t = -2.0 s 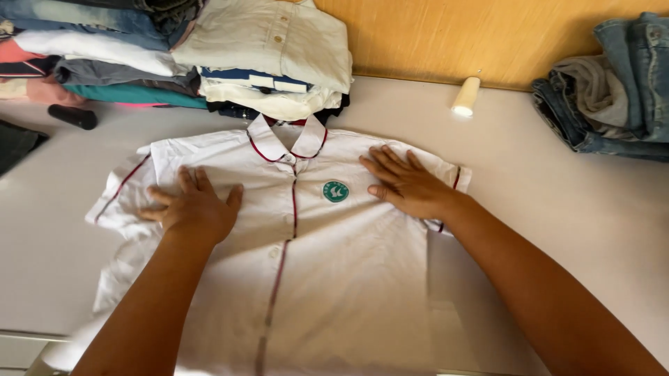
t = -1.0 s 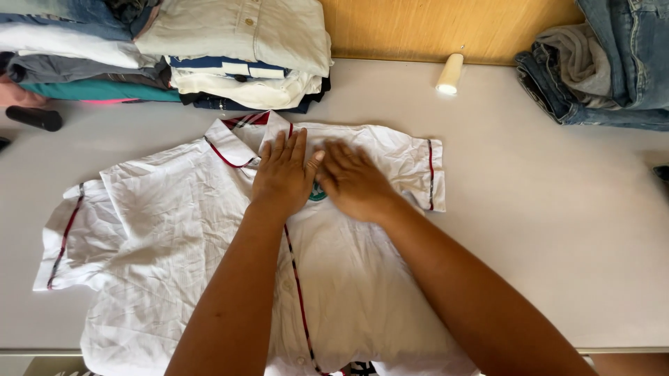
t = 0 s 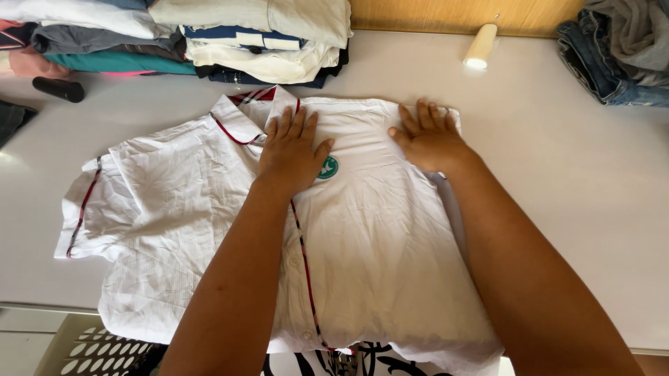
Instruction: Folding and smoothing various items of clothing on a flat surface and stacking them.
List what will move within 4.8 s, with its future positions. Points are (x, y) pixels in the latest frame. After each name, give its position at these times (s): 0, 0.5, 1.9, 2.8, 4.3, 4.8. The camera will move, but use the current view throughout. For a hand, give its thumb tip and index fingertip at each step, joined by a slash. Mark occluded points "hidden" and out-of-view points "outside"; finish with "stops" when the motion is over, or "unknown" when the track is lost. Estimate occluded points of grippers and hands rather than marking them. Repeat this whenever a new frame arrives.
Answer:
left hand: (332, 140)/(315, 117) (320, 135)/(301, 113) (313, 134)/(300, 115) (317, 135)/(323, 107) (292, 130)/(280, 110) (282, 132)/(266, 108)
right hand: (392, 130)/(402, 108) (382, 131)/(401, 103) (321, 174)/(315, 138) (349, 152)/(334, 119) (328, 113)/(324, 95) (339, 247)/(346, 196)

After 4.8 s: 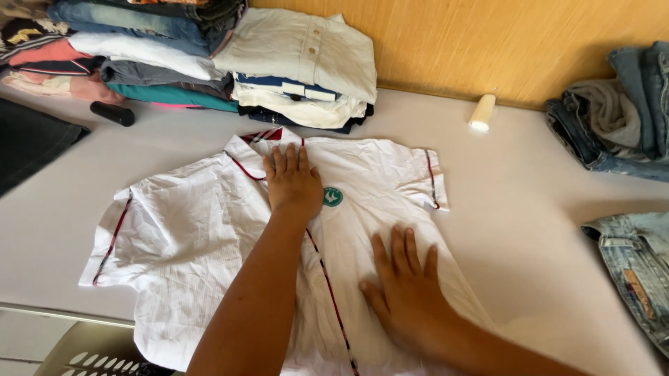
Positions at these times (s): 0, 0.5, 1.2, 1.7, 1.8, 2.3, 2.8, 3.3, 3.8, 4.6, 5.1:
white short-sleeved shirt with red plaid trim: (314, 261) (308, 251) (322, 260) (330, 257) (330, 255) (338, 252) (330, 252) stops
left hand: (315, 169)/(301, 147) (282, 170)/(252, 156) (261, 178)/(239, 178) (292, 175)/(267, 152) (292, 175)/(270, 155) (273, 171)/(268, 154) (273, 173)/(268, 155) (276, 171)/(269, 154) (321, 178)/(334, 155) (341, 197)/(331, 171) (339, 195)/(330, 170)
right hand: (365, 276)/(375, 229) (362, 231)/(348, 202) (352, 221)/(349, 191) (369, 207)/(369, 181) (369, 207)/(368, 180) (281, 198)/(280, 171) (425, 182)/(431, 166) (440, 174)/(445, 158) (368, 211)/(354, 180) (440, 173)/(455, 149) (396, 191)/(392, 168)

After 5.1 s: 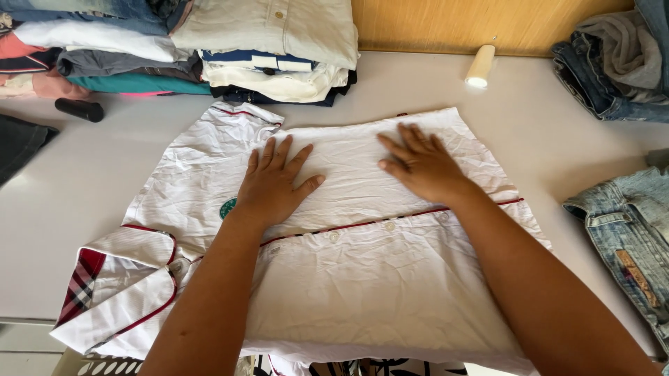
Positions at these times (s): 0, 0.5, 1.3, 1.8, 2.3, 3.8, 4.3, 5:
white short-sleeved shirt with red plaid trim: (319, 232) (325, 226) (300, 231) (301, 231) (320, 230) (314, 231) (321, 231) (290, 162)
left hand: (319, 174)/(310, 147) (254, 154)/(235, 132) (225, 146)/(205, 132) (222, 148)/(207, 132) (227, 147)/(208, 131) (278, 169)/(258, 146) (217, 185)/(197, 157) (113, 84)/(100, 77)
right hand: (382, 163)/(378, 138) (414, 142)/(418, 122) (386, 157)/(393, 149) (237, 192)/(234, 161) (427, 148)/(420, 129) (426, 147)/(423, 129) (428, 168)/(424, 136) (455, 77)/(456, 49)

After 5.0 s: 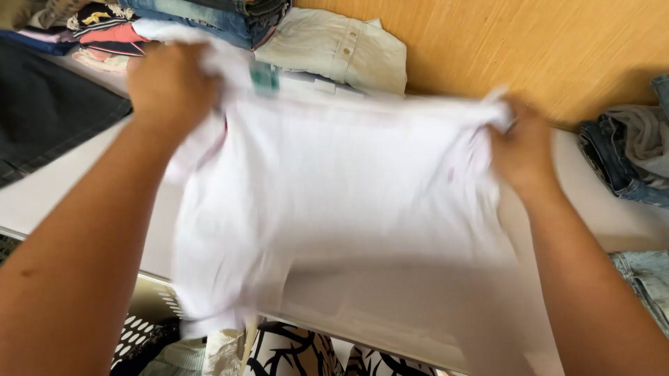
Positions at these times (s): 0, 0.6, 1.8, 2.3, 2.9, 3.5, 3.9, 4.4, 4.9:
white short-sleeved shirt with red plaid trim: (334, 172) (342, 204) (343, 224) (327, 223) (329, 227) (323, 225) (326, 224) (333, 223) (332, 222)
left hand: (212, 80)/(202, 73) (195, 160)/(210, 151) (341, 167)/(344, 152) (319, 161)/(318, 145) (322, 161)/(313, 144) (317, 160)/(307, 143) (309, 167)/(301, 143) (316, 159)/(303, 143) (324, 162)/(309, 144)
right hand: (491, 131)/(495, 109) (482, 201)/(469, 195) (373, 198)/(370, 172) (335, 174)/(335, 154) (456, 171)/(462, 157) (409, 177)/(412, 158) (302, 163)/(295, 144) (382, 159)/(389, 141) (426, 163)/(433, 147)

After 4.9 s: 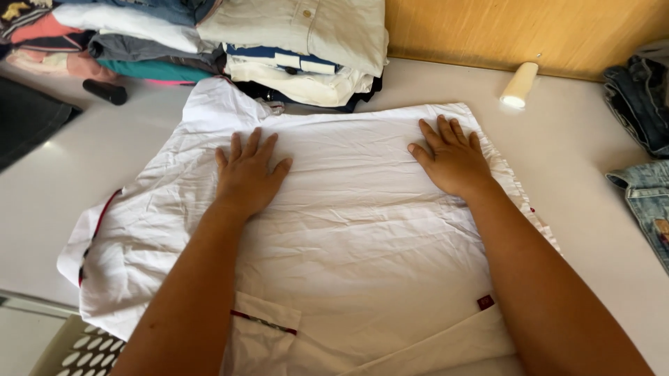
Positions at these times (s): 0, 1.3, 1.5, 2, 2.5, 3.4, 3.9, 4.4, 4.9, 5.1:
white short-sleeved shirt with red plaid trim: (308, 225) (306, 225) (308, 226) (308, 227) (301, 217) (305, 204) (312, 202) stops
left hand: (289, 157)/(273, 136) (194, 162)/(178, 145) (192, 163)/(178, 145) (196, 162)/(180, 144) (202, 162)/(184, 140) (217, 141)/(196, 132) (272, 197)/(258, 172) (269, 193)/(256, 171) (271, 196)/(260, 174) (265, 206)/(270, 193)
right hand: (412, 145)/(421, 123) (410, 149)/(418, 145) (274, 165)/(272, 146) (256, 172)/(259, 147) (419, 150)/(427, 127) (428, 139)/(435, 113) (291, 217)/(290, 183) (375, 208)/(365, 180) (469, 199)/(464, 172) (468, 196)/(465, 170)

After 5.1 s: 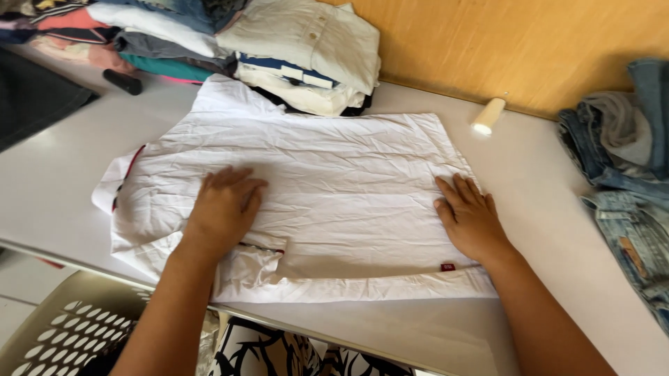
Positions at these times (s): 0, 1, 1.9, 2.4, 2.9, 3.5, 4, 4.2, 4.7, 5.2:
white short-sleeved shirt with red plaid trim: (301, 196) (303, 217) (304, 202) (289, 199) (289, 205) (307, 209) (300, 207) (298, 208) (300, 204) (311, 207)
left hand: (261, 192)/(266, 183) (195, 286)/(212, 280) (247, 198)/(227, 179) (229, 197)/(222, 181) (240, 203)/(223, 180) (248, 206)/(228, 176) (244, 204)/(225, 180) (237, 200)/(223, 181) (239, 199)/(221, 179) (244, 201)/(224, 179)
right hand: (436, 203)/(437, 182) (382, 248)/(368, 217) (388, 234)/(390, 192) (234, 252)/(231, 212) (281, 258)/(278, 218) (455, 263)/(458, 228) (361, 252)/(367, 218) (259, 238)/(269, 204) (286, 217)/(286, 188) (447, 227)/(454, 201)

